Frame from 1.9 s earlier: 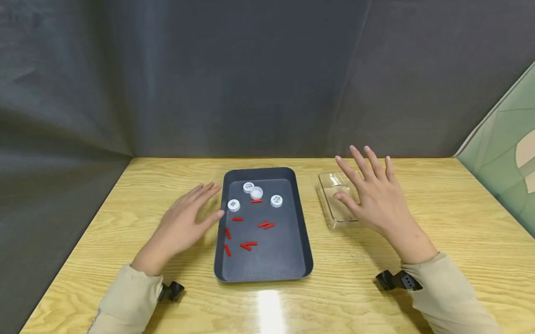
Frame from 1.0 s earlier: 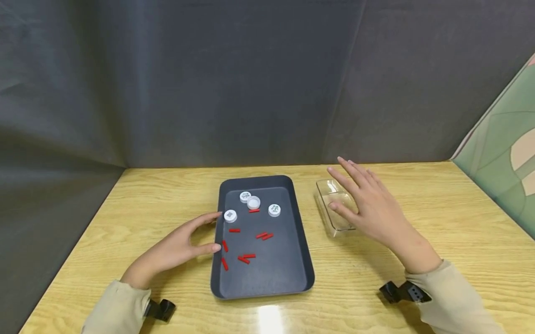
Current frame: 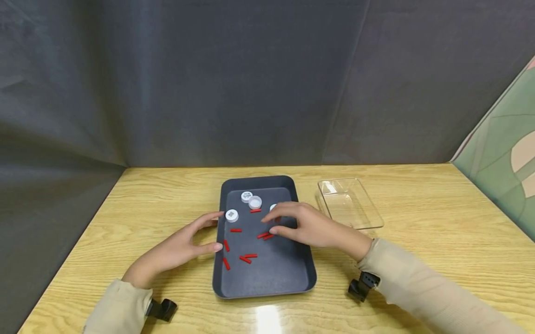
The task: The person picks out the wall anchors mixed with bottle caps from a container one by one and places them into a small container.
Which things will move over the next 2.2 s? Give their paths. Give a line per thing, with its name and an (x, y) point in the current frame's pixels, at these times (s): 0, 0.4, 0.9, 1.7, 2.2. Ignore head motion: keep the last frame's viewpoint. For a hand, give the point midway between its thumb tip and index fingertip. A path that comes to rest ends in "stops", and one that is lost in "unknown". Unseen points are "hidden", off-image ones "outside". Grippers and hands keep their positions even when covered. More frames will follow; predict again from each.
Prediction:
red wall anchor: (262, 236) (262, 236) (262, 236) (260, 230) (271, 218)
right hand: (273, 229) (268, 232) (267, 235) (269, 231) (280, 221)

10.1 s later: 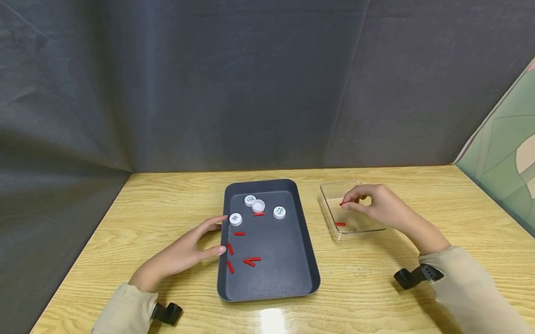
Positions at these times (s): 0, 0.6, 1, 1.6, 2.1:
red wall anchor: (342, 204) (336, 214) (336, 214) hidden hidden
right hand: (351, 207) (353, 204) (350, 205) (335, 216) (316, 231)

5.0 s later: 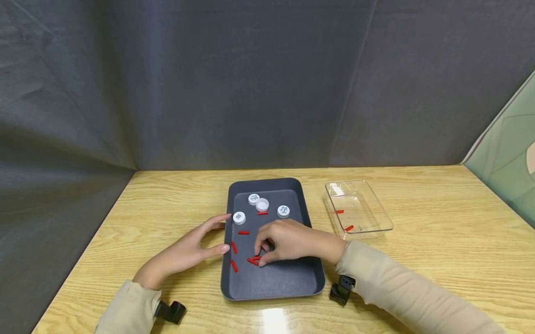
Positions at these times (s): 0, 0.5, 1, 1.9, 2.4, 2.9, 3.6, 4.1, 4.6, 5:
red wall anchor: (257, 258) (257, 261) (259, 261) (279, 247) (297, 237) (315, 229) (350, 214) (360, 210) (351, 227) (351, 227)
right hand: (265, 261) (265, 262) (267, 262) (288, 250) (306, 238) (324, 231) (361, 217) (371, 213) (372, 210) unknown

